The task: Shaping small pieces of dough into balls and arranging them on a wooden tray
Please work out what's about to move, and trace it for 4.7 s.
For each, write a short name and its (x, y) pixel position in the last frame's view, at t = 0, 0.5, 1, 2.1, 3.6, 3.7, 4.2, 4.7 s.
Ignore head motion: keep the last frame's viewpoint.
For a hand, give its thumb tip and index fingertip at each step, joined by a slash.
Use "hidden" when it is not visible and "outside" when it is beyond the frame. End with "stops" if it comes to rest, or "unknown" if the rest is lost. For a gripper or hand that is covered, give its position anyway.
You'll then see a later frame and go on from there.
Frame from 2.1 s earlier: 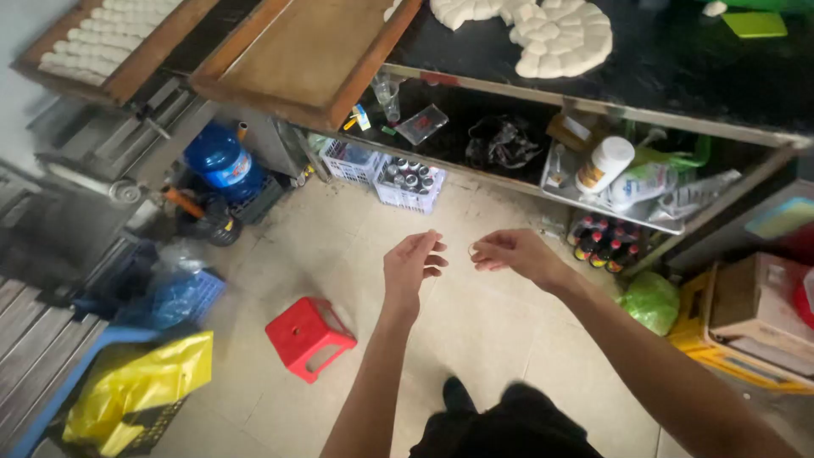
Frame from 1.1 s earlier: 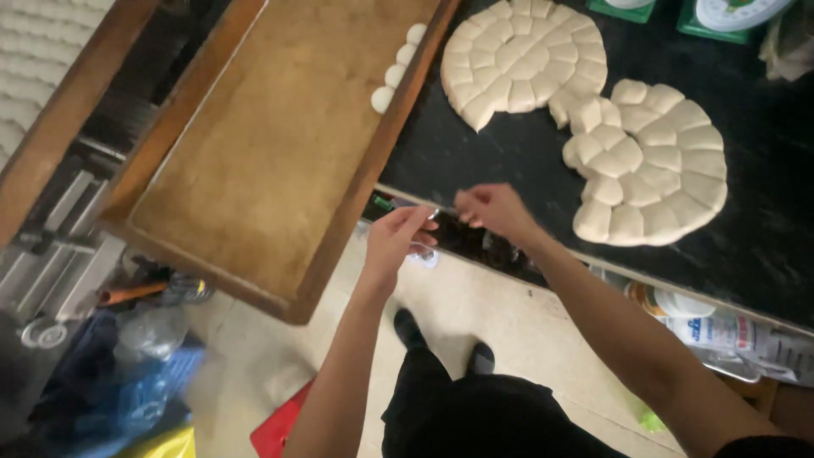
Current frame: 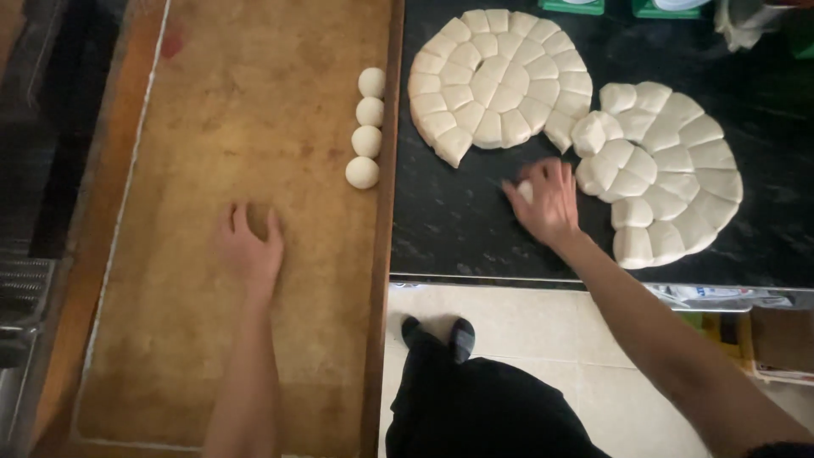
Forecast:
small white dough piece: (529, 192) (511, 175) (493, 185) (529, 161) (359, 198) stops
small white dough piece: (453, 148) (453, 148) (453, 148) (453, 148) (457, 133) (457, 133) (520, 201) (511, 190)
right hand: (505, 186)/(526, 180) (483, 168)/(500, 161) (461, 183)/(478, 182) (510, 151)/(516, 150) (427, 127)/(459, 127) (434, 130)/(462, 129) (504, 203)/(511, 195) (489, 186)/(505, 181)

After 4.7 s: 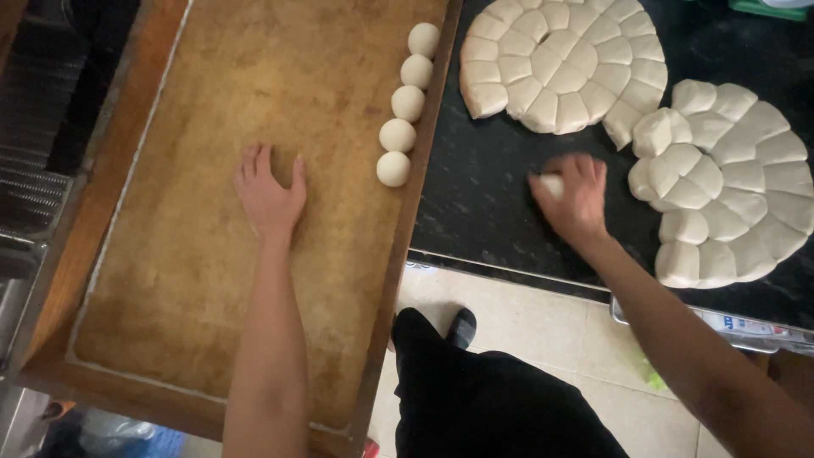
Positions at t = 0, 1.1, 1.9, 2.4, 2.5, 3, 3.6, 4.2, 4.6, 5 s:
small white dough piece: (552, 187) (513, 200) (541, 183) (393, 198) (381, 201) (379, 208) stops
small white dough piece: (486, 99) (486, 99) (486, 99) (486, 99) (486, 99) (486, 99) (494, 140) (512, 193) (510, 194) (520, 181)
right hand: (530, 179)/(549, 176) (480, 202)/(493, 197) (512, 179)/(529, 171) (383, 222)/(381, 176) (376, 222)/(364, 188) (489, 120)/(494, 121) (482, 133)/(506, 134) (487, 187)/(503, 187) (470, 189)/(488, 188) (480, 174)/(500, 178)

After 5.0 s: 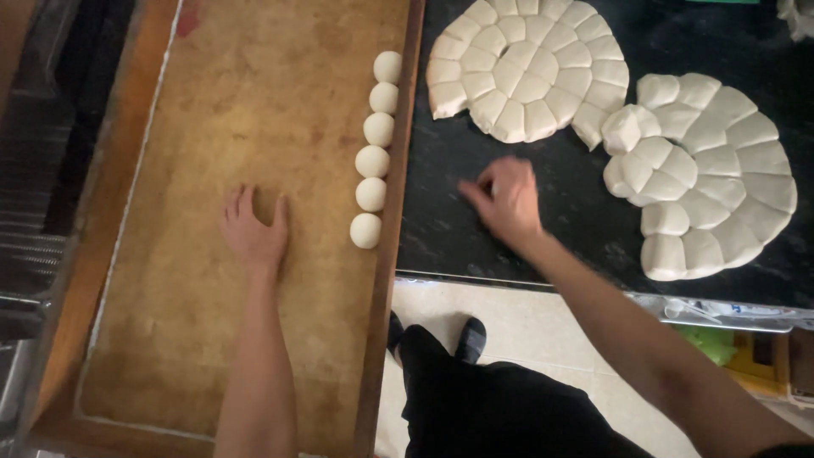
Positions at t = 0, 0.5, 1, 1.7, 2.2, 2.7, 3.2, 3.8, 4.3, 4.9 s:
small white dough piece: (500, 188) (508, 215) (536, 216) (403, 246) (357, 268) stops
small white dough piece: (663, 257) (663, 257) (663, 257) (663, 257) (663, 257) (666, 258) (509, 222) (518, 200) (519, 184) (491, 210)
right hand: (461, 185)/(481, 187) (478, 213)/(492, 212) (516, 220)/(524, 205) (397, 269)/(394, 224) (396, 254)/(395, 239) (646, 258)/(666, 253) (484, 245)/(504, 212) (496, 185)/(514, 179) (493, 170)/(510, 167) (457, 205)/(474, 204)

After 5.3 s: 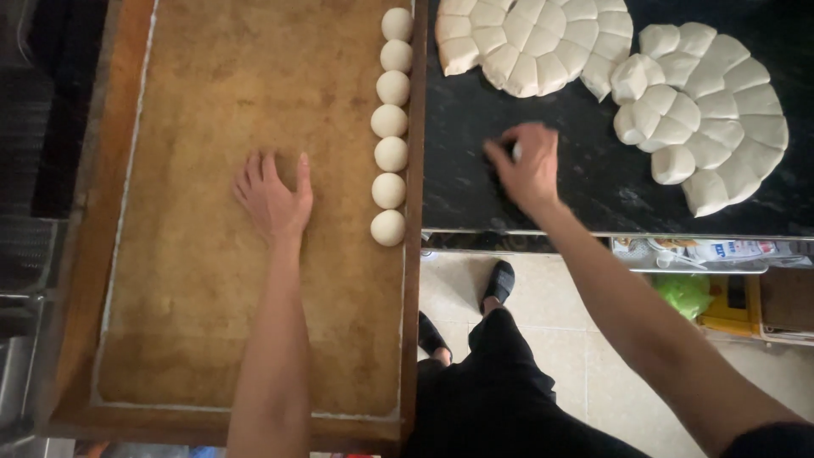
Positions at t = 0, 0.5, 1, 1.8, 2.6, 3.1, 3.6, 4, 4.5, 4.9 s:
small white dough piece: (521, 153) (542, 166) (382, 266) stops
small white dough piece: (673, 163) (673, 163) (673, 163) (672, 163) (538, 150) (514, 146) (510, 148) (528, 133) (523, 146) (539, 141)
right hand: (487, 145)/(504, 142) (523, 177)/(540, 149) (391, 282)/(374, 256) (659, 162)/(683, 155) (500, 140)/(528, 133) (477, 139)/(501, 137) (470, 144)/(493, 141) (493, 123)/(513, 123) (491, 141)/(508, 141) (508, 131)/(522, 130)

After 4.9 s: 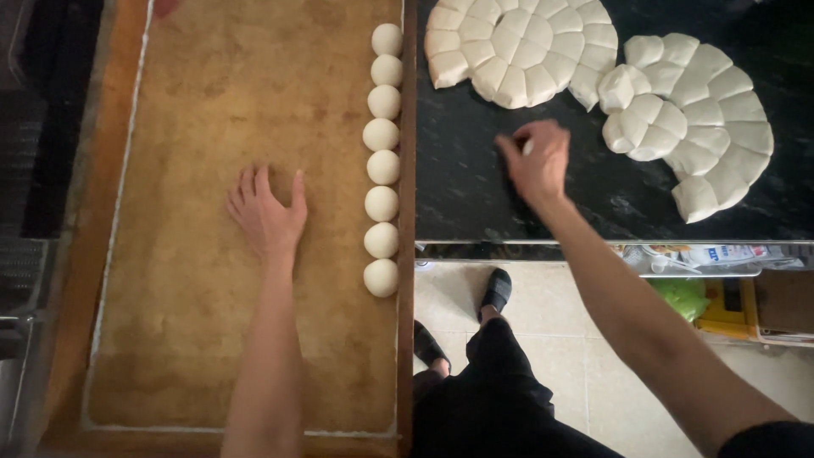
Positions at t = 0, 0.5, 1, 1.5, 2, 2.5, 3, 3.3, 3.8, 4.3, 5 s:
small white dough piece: (532, 149) (543, 162) (409, 292) (386, 325) stops
small white dough piece: (663, 132) (663, 132) (663, 132) (663, 132) (675, 133) (678, 203) (563, 162) (542, 170) (597, 166) (585, 168) (554, 215)
small white dough piece: (618, 134) (618, 134) (618, 134) (618, 134) (618, 134) (639, 176) (507, 174) (483, 180) stops
left hand: (302, 176)/(268, 168) (289, 188)/(254, 180) (234, 268)/(195, 270) (307, 174)/(270, 166) (304, 184)/(263, 171) (300, 181)/(261, 168) (312, 165)/(272, 153) (509, 210)/(504, 170) (461, 175)/(452, 134) (236, 241)/(211, 224) (271, 232)/(238, 218)
right hand: (501, 139)/(515, 139) (514, 135)/(523, 134) (415, 232)/(420, 224) (474, 213)/(480, 201) (667, 118)/(661, 133) (658, 194)/(675, 206) (555, 167)/(564, 137) (525, 170)/(541, 151) (568, 150)/(600, 151) (554, 157)/(583, 143) (531, 210)/(540, 207)

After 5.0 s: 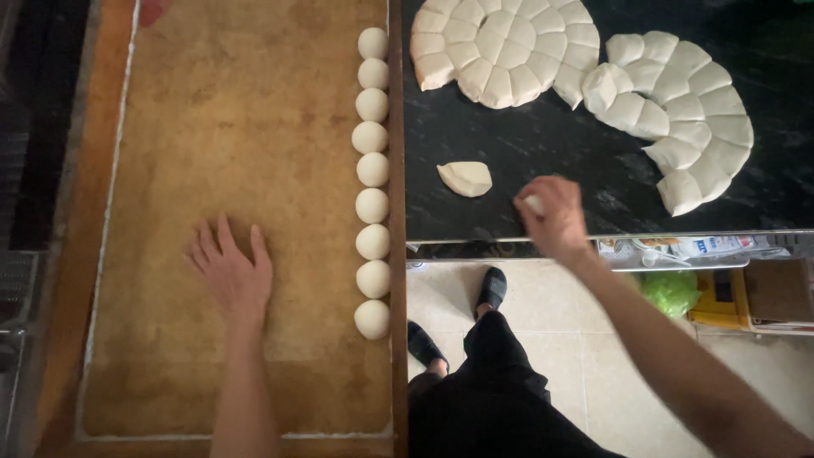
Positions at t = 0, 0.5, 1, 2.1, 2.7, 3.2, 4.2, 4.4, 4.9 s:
small white dough piece: (537, 205) (559, 181) (574, 150) (375, 351) (371, 359) stops
small white dough piece: (466, 178) (466, 178) (466, 178) (466, 178) (460, 170) (549, 188) (553, 162) (512, 172) (519, 188)
left hand: (256, 231)/(223, 217) (257, 229)/(221, 215) (259, 229)/(223, 215) (259, 220)/(224, 210) (264, 218)/(227, 209) (267, 226)/(223, 213) stops
right hand: (514, 201)/(523, 198) (541, 178)/(550, 168) (552, 139)/(563, 137) (389, 376)/(359, 341) (446, 172)/(439, 152) (526, 187)/(545, 180) (530, 150)/(545, 151) (478, 169)/(497, 165) (493, 186)/(504, 184)

